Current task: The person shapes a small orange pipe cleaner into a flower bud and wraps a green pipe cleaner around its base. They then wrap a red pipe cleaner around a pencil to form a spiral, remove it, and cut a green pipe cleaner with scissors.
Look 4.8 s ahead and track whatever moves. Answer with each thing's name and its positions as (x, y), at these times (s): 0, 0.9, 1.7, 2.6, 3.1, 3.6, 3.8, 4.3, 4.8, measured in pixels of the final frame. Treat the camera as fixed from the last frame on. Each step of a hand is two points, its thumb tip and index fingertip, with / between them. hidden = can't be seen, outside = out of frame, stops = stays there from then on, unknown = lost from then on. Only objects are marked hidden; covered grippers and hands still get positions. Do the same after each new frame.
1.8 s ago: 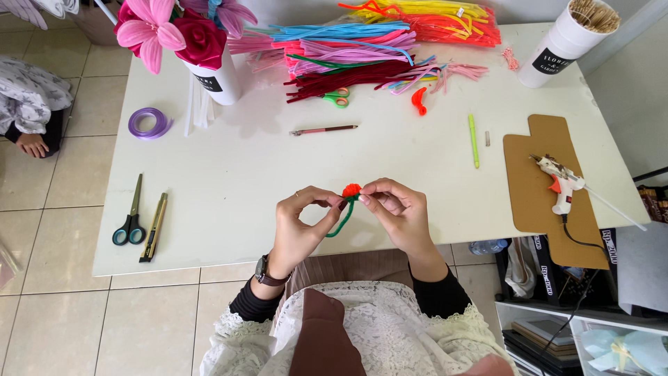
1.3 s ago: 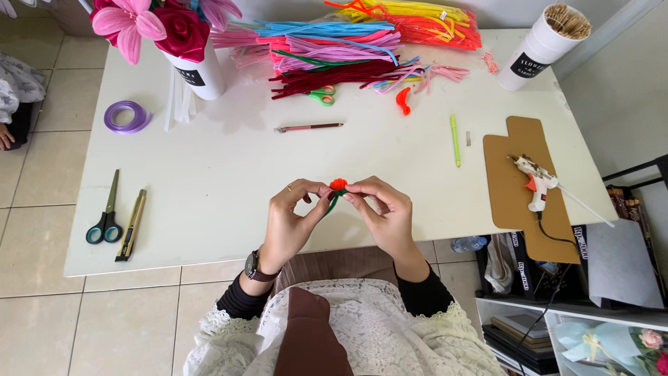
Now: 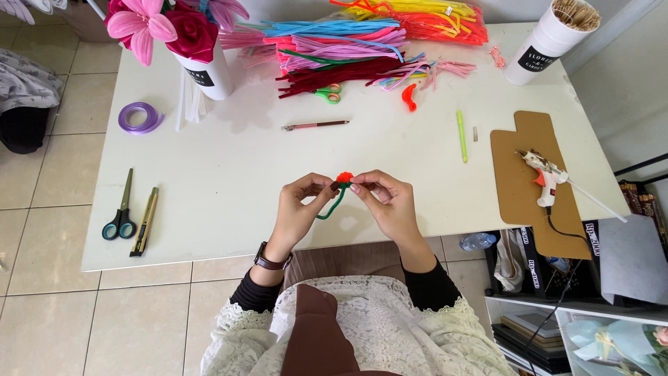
orange pipe cleaner flower bud with green stem: (343, 182) (345, 186) (345, 189) (347, 195) (346, 194) (348, 191) (353, 182) (348, 177) (362, 194)
left hand: (336, 187)/(337, 188) (343, 194)/(342, 182) (340, 195)/(340, 189) (346, 203)/(343, 196) (341, 201)/(340, 194) (343, 197)/(345, 190) (345, 197)/(353, 191) (347, 190)/(349, 185) (345, 198)/(353, 196)
right hand: (351, 186)/(351, 181) (354, 191)/(350, 184) (353, 200)/(360, 174) (356, 196)/(356, 201) (365, 194)/(360, 195) (357, 193)/(356, 194) (366, 180)/(362, 183) (371, 186)/(370, 183) (352, 209)/(364, 183)

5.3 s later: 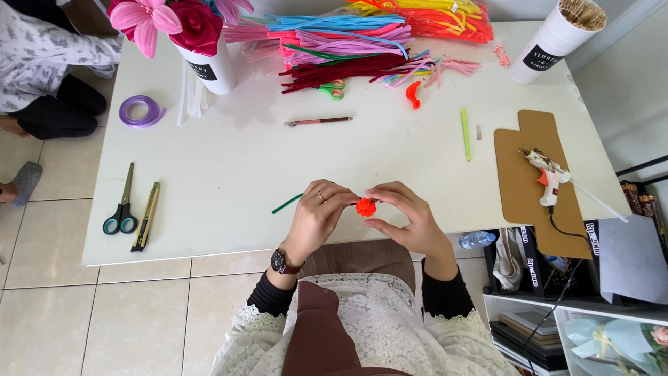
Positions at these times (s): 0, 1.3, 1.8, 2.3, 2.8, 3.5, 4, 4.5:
left hand: (348, 199)/(355, 202) (347, 204)/(356, 204) (353, 201)/(355, 194) (351, 201)/(351, 192) (356, 207)/(352, 199) (352, 208)/(351, 200) (352, 210)/(351, 200) (349, 213)/(348, 202)
right hand: (367, 221)/(366, 193) (366, 219)/(370, 208) (365, 208)/(367, 199) (359, 200)/(358, 192) stops

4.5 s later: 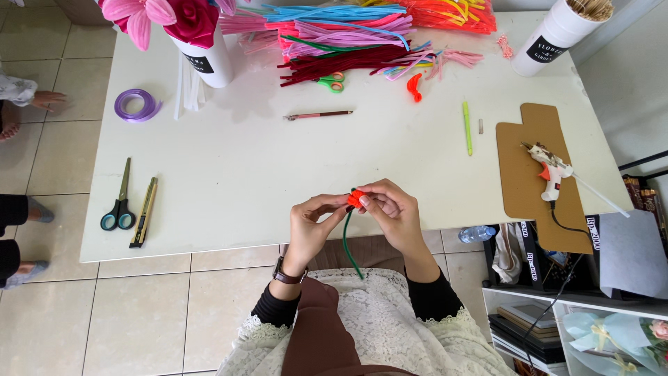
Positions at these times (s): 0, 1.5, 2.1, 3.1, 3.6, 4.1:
orange pipe cleaner flower bud with green stem: (355, 200) (358, 202) (358, 203) (357, 205) (359, 205) (358, 216)
left hand: (349, 209)/(349, 198) (354, 213)/(355, 190) (357, 208)/(357, 196) (352, 208)/(353, 197) (357, 218)/(355, 182) (354, 222)/(363, 205)
right hand: (362, 200)/(358, 190) (362, 206)/(361, 190) (365, 207)/(364, 195) (361, 210)/(359, 217) (362, 212)/(361, 223) (363, 220)/(365, 231)

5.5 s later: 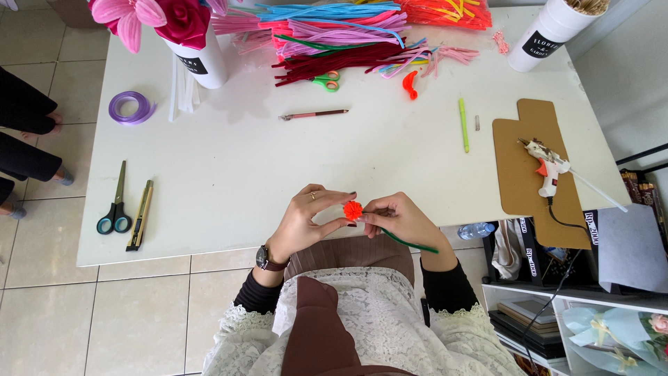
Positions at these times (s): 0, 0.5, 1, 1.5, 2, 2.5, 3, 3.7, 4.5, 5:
orange pipe cleaner flower bud with green stem: (353, 211) (369, 191) (362, 197) (360, 199) (361, 199) (361, 200) (361, 198) (354, 207) (351, 214) (349, 214)
left hand: (349, 219)/(353, 199) (335, 203)/(338, 190) (359, 204)/(362, 184) (354, 200)/(362, 188) (354, 201)/(364, 189) (357, 204)/(361, 189) (347, 204)/(356, 184) (352, 220)/(356, 193) (351, 218)/(355, 209) (352, 221)/(359, 205)

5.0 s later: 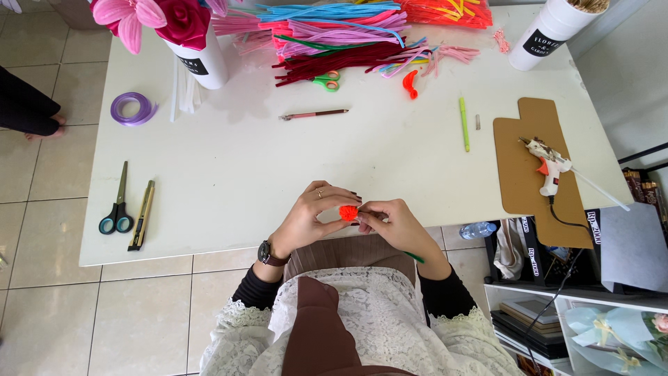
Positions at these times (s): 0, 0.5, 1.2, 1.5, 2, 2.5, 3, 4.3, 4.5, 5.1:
orange pipe cleaner flower bud with green stem: (349, 213) (352, 206) (360, 196) (357, 198) (355, 199) (351, 200) (347, 208) (351, 215) (350, 216) (347, 211)
left hand: (352, 220)/(358, 204) (354, 220)/(355, 191) (358, 211)/(348, 176) (357, 208)/(356, 185) (352, 203)/(354, 192) (358, 203)/(356, 189) (359, 218)/(356, 192) (351, 224)/(362, 197) (351, 222)/(361, 195) (359, 221)/(358, 196)
right hand: (359, 216)/(355, 224) (354, 213)/(352, 222) (354, 204)/(349, 211) (355, 207)/(346, 213) (354, 207)/(345, 209) (352, 208)/(344, 214) (347, 222)/(342, 225) (354, 217)/(354, 210) (355, 215)/(353, 209) (346, 228)/(346, 208)

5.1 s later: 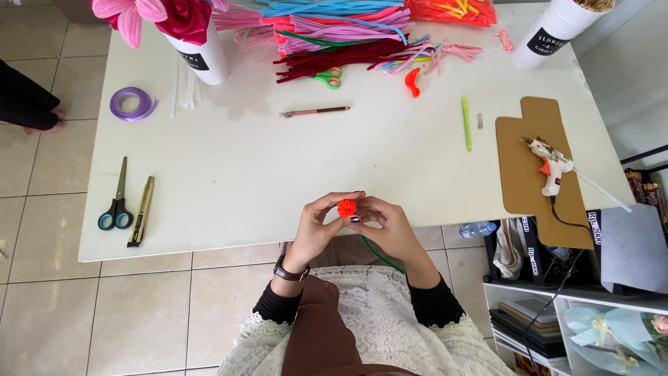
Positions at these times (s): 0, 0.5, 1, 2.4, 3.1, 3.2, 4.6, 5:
orange pipe cleaner flower bud with green stem: (348, 209) (346, 214) (352, 211) (347, 199) (345, 186) (345, 184) (289, 95) (277, 94)
left hand: (359, 220)/(360, 194) (344, 230)/(347, 197) (346, 219)/(347, 204) (343, 210)/(340, 189) (341, 193)/(344, 176) (342, 193)/(344, 178) (297, 97)/(297, 94) (281, 100)/(281, 100)
right hand: (347, 226)/(347, 206) (356, 220)/(351, 224) (360, 219)/(358, 226) (351, 209)/(346, 210) (345, 194)/(340, 194) (344, 195)/(339, 195) (338, 124)/(333, 133) (343, 112)/(342, 104)

